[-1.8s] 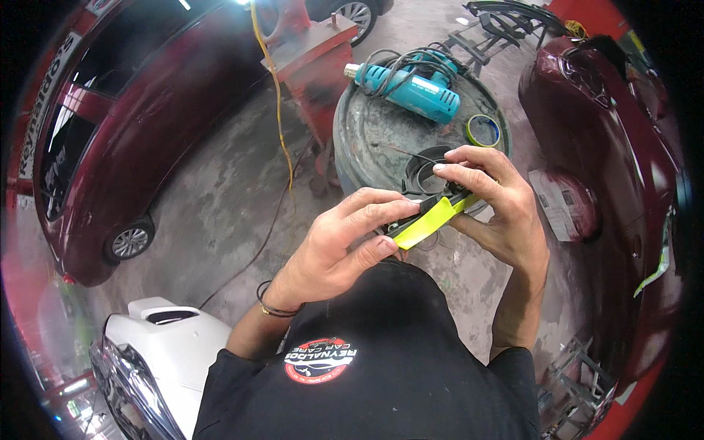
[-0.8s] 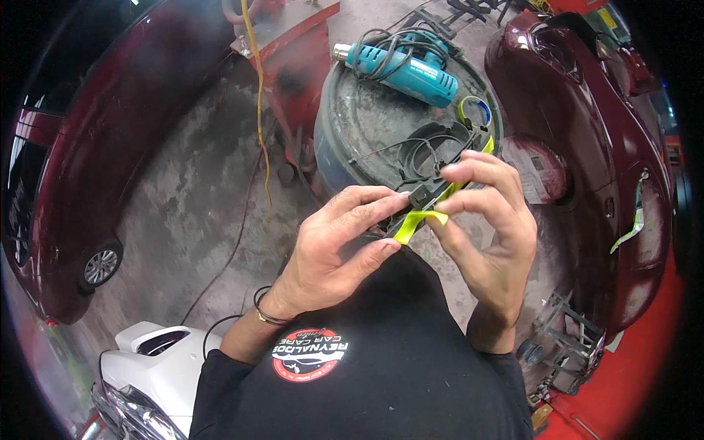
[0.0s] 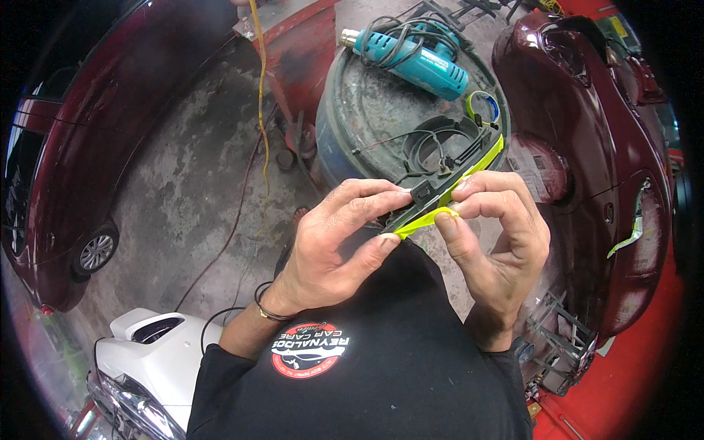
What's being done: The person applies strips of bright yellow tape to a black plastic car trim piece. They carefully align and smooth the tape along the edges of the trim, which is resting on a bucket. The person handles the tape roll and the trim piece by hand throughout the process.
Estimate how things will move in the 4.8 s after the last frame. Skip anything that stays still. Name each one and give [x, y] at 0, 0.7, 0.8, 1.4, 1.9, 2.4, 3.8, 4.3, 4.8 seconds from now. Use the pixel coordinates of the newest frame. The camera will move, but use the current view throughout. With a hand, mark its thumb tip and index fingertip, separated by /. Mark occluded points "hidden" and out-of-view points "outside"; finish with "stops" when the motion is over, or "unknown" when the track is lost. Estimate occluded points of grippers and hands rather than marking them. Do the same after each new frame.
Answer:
black plastic car trim piece with yellow-taped edges: [440, 172] [428, 162] [429, 162] [434, 170] [427, 167] [430, 167] [433, 172] stops
left hand: [392, 239]/[401, 195] [380, 236]/[381, 194] [381, 237]/[382, 194] [373, 245]/[380, 207] [374, 244]/[374, 213] [378, 247]/[377, 217] [381, 257]/[379, 225] stops
right hand: [441, 218]/[459, 211] [417, 214]/[436, 205] [417, 213]/[436, 204] [410, 213]/[430, 209] [403, 220]/[422, 213] [416, 230]/[429, 226] [419, 226]/[436, 230] [423, 228]/[439, 238] [438, 209]/[431, 222]

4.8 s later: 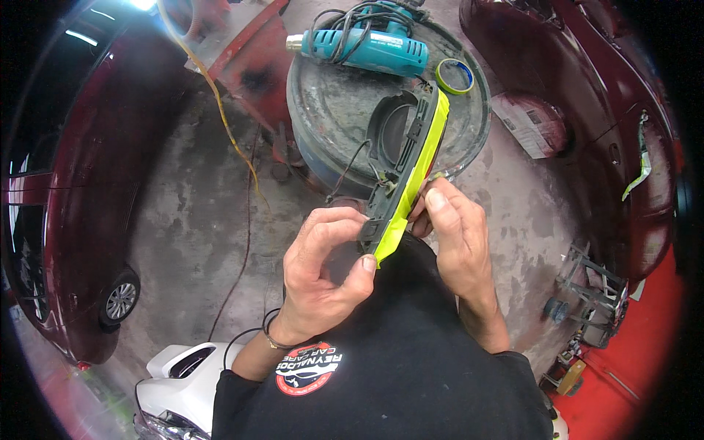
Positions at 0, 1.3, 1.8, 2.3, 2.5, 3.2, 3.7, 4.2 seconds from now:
black plastic car trim piece with yellow-taped edges: [404, 161] [362, 169] [368, 160] [374, 156] [376, 155] [386, 152] [387, 145] [378, 141]
left hand: [365, 261]/[359, 229] [334, 237]/[322, 212] [339, 225]/[331, 201] [370, 233]/[354, 201] [384, 231]/[367, 199] [414, 213]/[421, 205] [425, 201]/[430, 194] [428, 197]/[433, 198]
right hand: [416, 198]/[416, 212] [406, 213]/[405, 217] [425, 207]/[407, 208] [421, 213]/[403, 201] [423, 218]/[412, 198] [441, 222]/[457, 176] [460, 212]/[474, 162] [466, 181]/[463, 163]

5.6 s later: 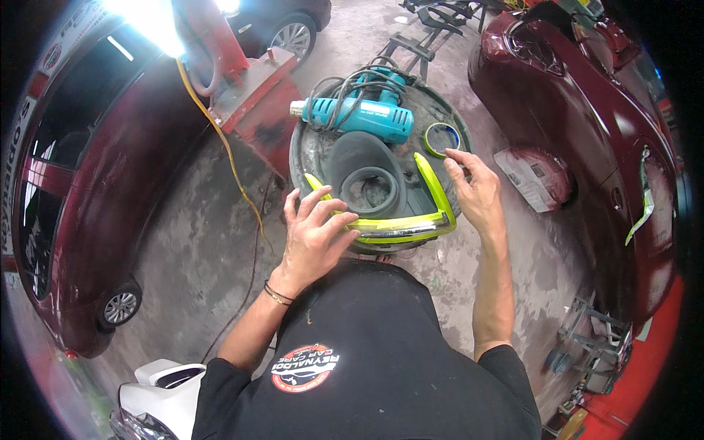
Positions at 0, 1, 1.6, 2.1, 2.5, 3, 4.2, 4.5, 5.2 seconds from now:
roll of bright yellow tape: [442, 140] [442, 140] [442, 140] [437, 139] [470, 142] [495, 220] [366, 252] [372, 249] [392, 249]
left hand: [353, 236]/[353, 217] [373, 247]/[367, 226] [368, 242]/[363, 221] [347, 234]/[352, 218] [314, 250]/[312, 244] [301, 352]/[295, 361] [359, 266]/[354, 243] [368, 268]/[368, 243] [372, 254]/[377, 229]
right hand: [447, 165]/[449, 154] [442, 151]/[442, 162] [427, 147]/[439, 156] [447, 158]/[444, 151] [471, 165]/[473, 154] [492, 239]/[491, 228] [395, 228]/[393, 237] [379, 241]/[388, 249] [414, 264]/[403, 252]

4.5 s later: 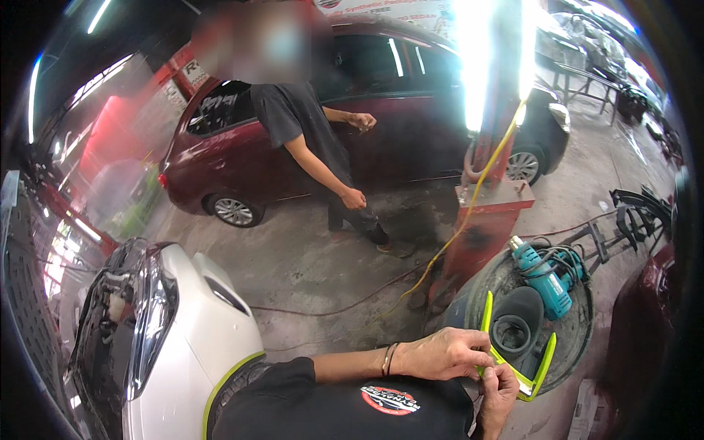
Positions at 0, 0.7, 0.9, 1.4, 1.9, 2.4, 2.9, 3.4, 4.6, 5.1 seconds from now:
roll of bright yellow tape: [486, 368] [499, 377] [501, 387] [493, 392] [494, 398] [459, 389] [453, 387] [549, 391] [509, 391] [527, 371]
left hand: [473, 378]/[490, 363] [486, 372]/[501, 360] [486, 380]/[508, 367] [487, 384]/[509, 377] [472, 392]/[493, 377] [446, 381]/[469, 368] [438, 384]/[454, 374] [526, 384]/[550, 370] [490, 389]/[508, 373] [508, 368]/[521, 352]
right hand: [489, 369]/[487, 379] [497, 398]/[496, 387] [504, 400]/[493, 402] [489, 404]/[484, 400] [502, 399]/[507, 389] [469, 380]/[475, 365] [454, 399]/[467, 383] [536, 408]/[551, 394] [513, 396]/[522, 381] [491, 375]/[554, 360]

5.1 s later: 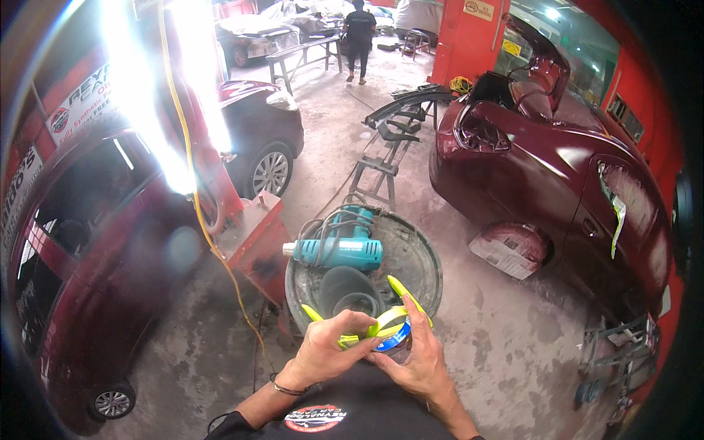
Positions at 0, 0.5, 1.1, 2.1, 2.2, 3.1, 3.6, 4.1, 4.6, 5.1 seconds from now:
roll of bright yellow tape: [392, 330] [393, 323] [397, 330] [393, 345] [388, 339] [356, 397] [443, 364] [438, 346] [433, 345] [425, 361]
left hand: [376, 341]/[371, 323] [374, 334]/[373, 319] [373, 329]/[371, 317] [380, 342]/[373, 333] [373, 333]/[366, 326] [323, 378]/[325, 379] [331, 362]/[330, 360] [336, 345]/[331, 339] [328, 341]/[318, 325] [342, 368]/[346, 347]
right hand: [372, 355]/[407, 297] [378, 344]/[404, 295] [382, 351]/[407, 299] [380, 370]/[407, 314] [373, 363]/[402, 311] [367, 418]/[361, 401] [438, 375]/[443, 369] [430, 354]/[437, 349] [424, 354]/[432, 348] [425, 382]/[431, 369]

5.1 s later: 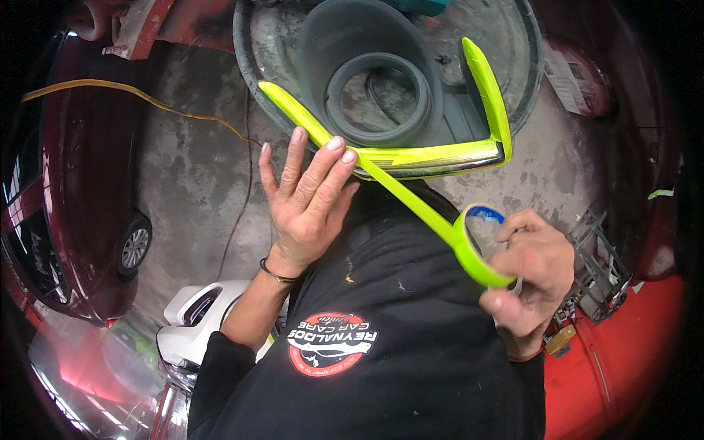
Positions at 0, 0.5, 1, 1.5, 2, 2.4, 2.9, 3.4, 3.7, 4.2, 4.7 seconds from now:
roll of bright yellow tape: [486, 246] [515, 206] [534, 177] [534, 162] [534, 159] [562, 154] [556, 155] [552, 146] [549, 145] [543, 150] [527, 138]
left hand: [342, 183]/[350, 156] [363, 193]/[369, 156] [364, 181]/[379, 152] [381, 198]/[394, 159] [414, 209]/[448, 171] [420, 206]/[449, 173] [430, 213]/[457, 181] [451, 217]/[479, 178] [455, 213]/[482, 172] [454, 191]/[489, 157] [428, 182]/[466, 146]
right hand: [473, 289]/[491, 271] [492, 218]/[507, 220] [504, 190]/[526, 191] [502, 165]/[523, 161] [502, 160]/[523, 160] [535, 173]/[554, 176] [526, 155]/[553, 168] [521, 152]/[549, 160] [518, 149]/[546, 156] [516, 155]/[536, 154] [512, 153]/[526, 124]

